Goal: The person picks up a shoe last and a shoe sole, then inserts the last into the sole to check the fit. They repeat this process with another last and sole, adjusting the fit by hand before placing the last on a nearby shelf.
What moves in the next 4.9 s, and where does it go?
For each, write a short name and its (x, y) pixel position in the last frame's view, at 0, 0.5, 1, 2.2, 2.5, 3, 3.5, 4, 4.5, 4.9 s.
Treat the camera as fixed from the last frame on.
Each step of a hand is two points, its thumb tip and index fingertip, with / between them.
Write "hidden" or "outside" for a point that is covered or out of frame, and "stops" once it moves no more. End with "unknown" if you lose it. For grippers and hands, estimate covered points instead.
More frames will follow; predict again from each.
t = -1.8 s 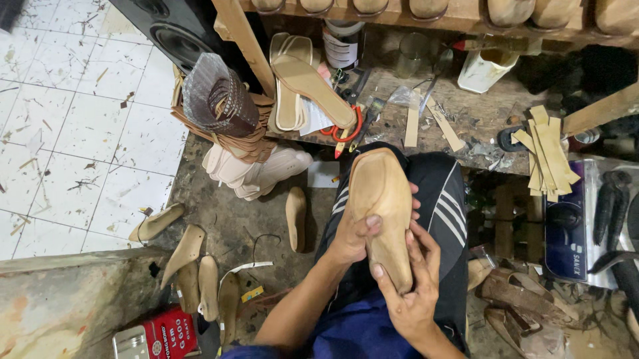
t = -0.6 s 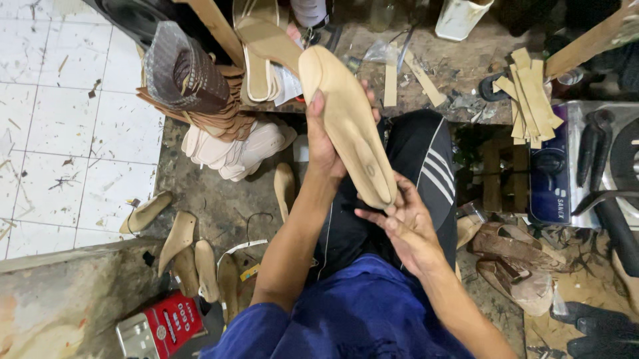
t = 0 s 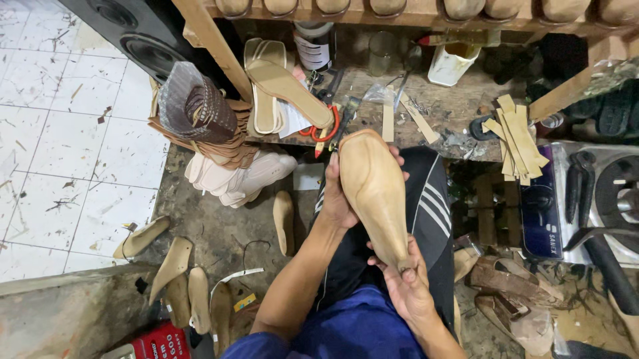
wooden shoe last: (377, 199) (380, 201) (427, 176) (408, 174) (412, 179) (412, 181) (412, 181) (413, 175) stops
tan insole with brown edge: hidden hidden (438, 156) (409, 169) (412, 176) (413, 178) (412, 177) (413, 171) stops
left hand: (328, 160)/(383, 140) (329, 175)/(387, 139) (436, 195)/(431, 140) (376, 187)/(370, 151) (375, 192)/(369, 158) (373, 195)/(367, 162) (374, 194)/(369, 159) (376, 186)/(372, 151) stops
right hand: (409, 273)/(393, 233) (410, 275)/(390, 233) (448, 245)/(467, 214) (435, 215)/(396, 175) (457, 149)/(450, 140) (419, 123)/(421, 115) (425, 110)/(428, 107) (416, 112)/(418, 106) (409, 114)/(410, 105) (411, 121)/(412, 114)

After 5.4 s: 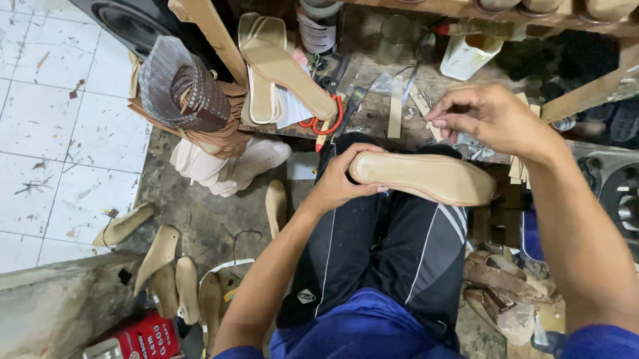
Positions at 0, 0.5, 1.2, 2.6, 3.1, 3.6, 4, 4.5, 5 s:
wooden shoe last: (423, 181) (427, 180) (429, 180) (420, 182) (418, 180) (421, 179) (421, 180) (422, 176) (455, 181)
tan insole with brown edge: (421, 174) (427, 175) (429, 176) (422, 178) (419, 175) (422, 174) (421, 175) (423, 171) (471, 167)
black-handled cobbler's hammer: (614, 261) (614, 261) (614, 261) (605, 260) (452, 205) (442, 194) (436, 186) (433, 215) (465, 332)
left hand: (380, 190)/(379, 152) (380, 192)/(376, 152) (383, 193)/(378, 155) (379, 192)/(378, 156) (379, 189)/(376, 151) (382, 191)/(377, 154) (380, 191)/(378, 153) (380, 190)/(378, 148) (451, 216)/(480, 160)
right hand: (439, 124)/(432, 120) (382, 160)/(382, 152) (379, 157)/(381, 151) (595, 281)/(626, 273) (429, 216)/(433, 213) (416, 199)/(419, 174) (406, 194)/(413, 174) (419, 233)/(427, 214) (462, 264)/(479, 241)

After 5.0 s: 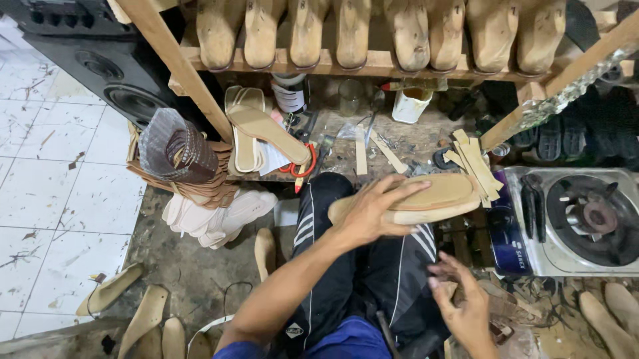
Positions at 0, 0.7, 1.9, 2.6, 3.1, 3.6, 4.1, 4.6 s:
wooden shoe last: (409, 205) (373, 238) (374, 298) (377, 218) (375, 220) (375, 211) (436, 168) (429, 147)
left hand: (413, 237)/(425, 186) (365, 225)/(376, 178) (376, 294)/(390, 251) (299, 217)/(304, 209) (297, 199)/(304, 196) (354, 270)/(362, 186) (450, 253)/(402, 161) (445, 248)/(389, 137)
right hand: (435, 284)/(446, 260) (361, 301)/(401, 257) (383, 274)/(378, 254) (428, 209)/(420, 221) (427, 218)/(424, 227) (413, 196)/(420, 181) (385, 265)/(452, 212) (375, 241)/(450, 192)

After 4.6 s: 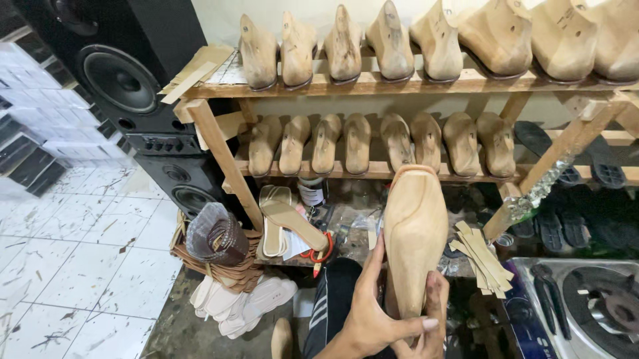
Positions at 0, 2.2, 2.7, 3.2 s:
wooden shoe last: (414, 239) outside outside hidden
right hand: (381, 325)/(436, 276) outside outside unknown

